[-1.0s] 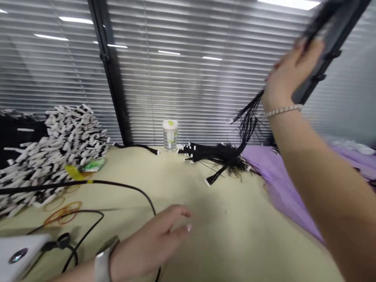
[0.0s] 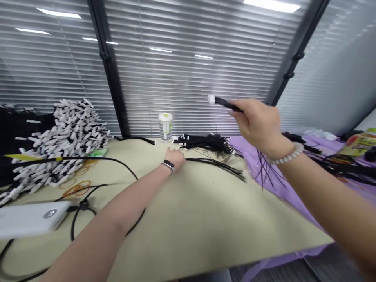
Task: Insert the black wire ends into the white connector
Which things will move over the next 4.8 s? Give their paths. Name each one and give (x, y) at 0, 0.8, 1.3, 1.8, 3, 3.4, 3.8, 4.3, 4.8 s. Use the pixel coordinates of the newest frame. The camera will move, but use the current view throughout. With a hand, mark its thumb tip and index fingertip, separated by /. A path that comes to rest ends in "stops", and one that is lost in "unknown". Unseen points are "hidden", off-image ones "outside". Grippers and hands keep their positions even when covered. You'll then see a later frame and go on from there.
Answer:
black wire harness with wide white connectors: (253, 118) (190, 176) (193, 181) (196, 176) (209, 185) (208, 173) (206, 185) (187, 178) (185, 185)
slim black wire harness with white connectors: (213, 163) (204, 160) stops
left hand: (190, 161)/(188, 158) (162, 180)/(161, 184) (160, 180)/(158, 181) (162, 181)/(161, 181) (182, 203)/(182, 183) (174, 191)/(177, 186) (175, 192)/(177, 182) unknown
right hand: (229, 115)/(225, 106) (215, 173)/(205, 170) (223, 185)/(216, 178) (232, 157)/(230, 154) (223, 159)/(224, 143) (224, 139)/(225, 126) (225, 156)/(221, 149) (160, 236)/(136, 216) (178, 191)/(168, 165)

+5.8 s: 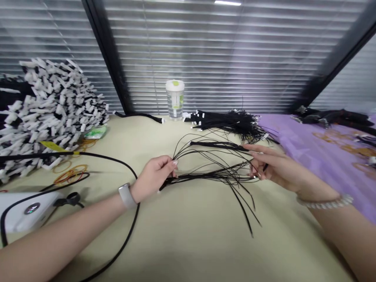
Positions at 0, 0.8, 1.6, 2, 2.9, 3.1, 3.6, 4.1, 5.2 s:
black wire harness with wide white connectors: (214, 172) (221, 177) (235, 205) (222, 194) (187, 190) (187, 189) (185, 186) (183, 184) (178, 197)
left hand: (177, 160)/(174, 173) (191, 183)/(180, 179) (187, 229)/(201, 232) (173, 175)/(190, 167) (149, 138)/(155, 142) (165, 147)/(166, 145) (168, 145)/(164, 152) (163, 135)/(162, 154) (170, 153)/(170, 178)
right hand: (252, 156)/(244, 146) (266, 155)/(271, 132) unknown

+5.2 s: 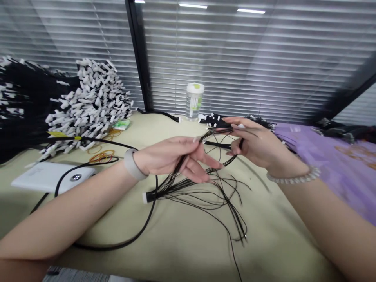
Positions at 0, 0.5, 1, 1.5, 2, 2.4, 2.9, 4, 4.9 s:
black wire harness with wide white connectors: (200, 182) (200, 175) (200, 186) (208, 170) (201, 180) (205, 174) (204, 177) (198, 171) (194, 174)
left hand: (202, 141)/(200, 161) (196, 134)/(205, 138) (220, 181)/(235, 204) (222, 193)/(225, 215) (204, 144)/(211, 153) (227, 222)/(235, 234) (201, 143)/(201, 154) (180, 158)/(175, 164) (178, 149)/(169, 158)
right hand: (230, 127)/(224, 121) (235, 125)/(227, 117) (232, 127)/(228, 113) (237, 126)/(225, 113) (245, 121)/(233, 111) (239, 122)/(226, 113) (244, 122)/(232, 111) (243, 120)/(229, 115) (230, 127)/(220, 122)

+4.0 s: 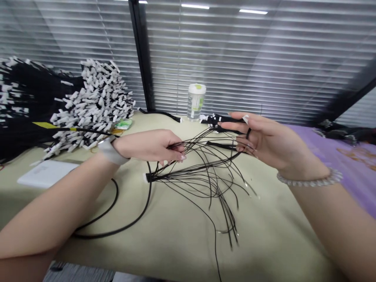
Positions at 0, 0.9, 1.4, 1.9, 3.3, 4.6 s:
black wire harness with wide white connectors: (200, 171) (196, 173) (200, 169) (199, 182) (220, 174) (238, 161)
left hand: (182, 158)/(177, 164) (180, 149)/(171, 157) (181, 127)/(176, 134) (198, 141)/(202, 146) (182, 182)/(183, 179) (286, 187)/(259, 155)
right hand: (244, 120)/(231, 116) (232, 127)/(221, 122) (230, 129)/(222, 126) (229, 131)/(221, 124) (256, 110)/(253, 101) (311, 88)/(303, 80)

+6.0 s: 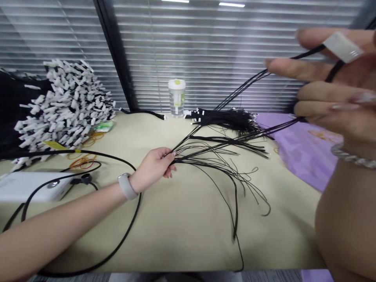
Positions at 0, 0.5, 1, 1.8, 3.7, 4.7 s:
black wire harness with wide white connectors: (226, 149) (225, 157) (229, 157) (209, 155) (219, 165) (303, 87)
left hand: (178, 155)/(174, 161) (184, 172)/(189, 161) (187, 178)/(182, 175) (166, 149)/(167, 161) (188, 164)/(178, 165) (216, 58)/(217, 75)

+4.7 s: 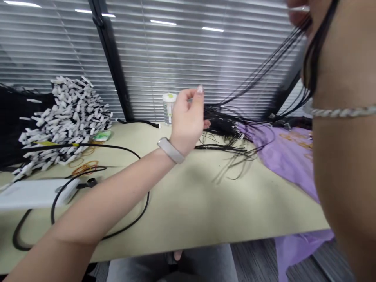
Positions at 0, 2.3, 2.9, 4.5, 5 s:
black wire harness with wide white connectors: (250, 106) (214, 181) (205, 185) stops
left hand: (200, 87)/(201, 96) (182, 156)/(178, 168) (177, 164)/(174, 176) (173, 158)/(174, 170) (173, 159)/(174, 172)
right hand: outside (230, 189)/(212, 183) (188, 180)/(192, 185) unknown

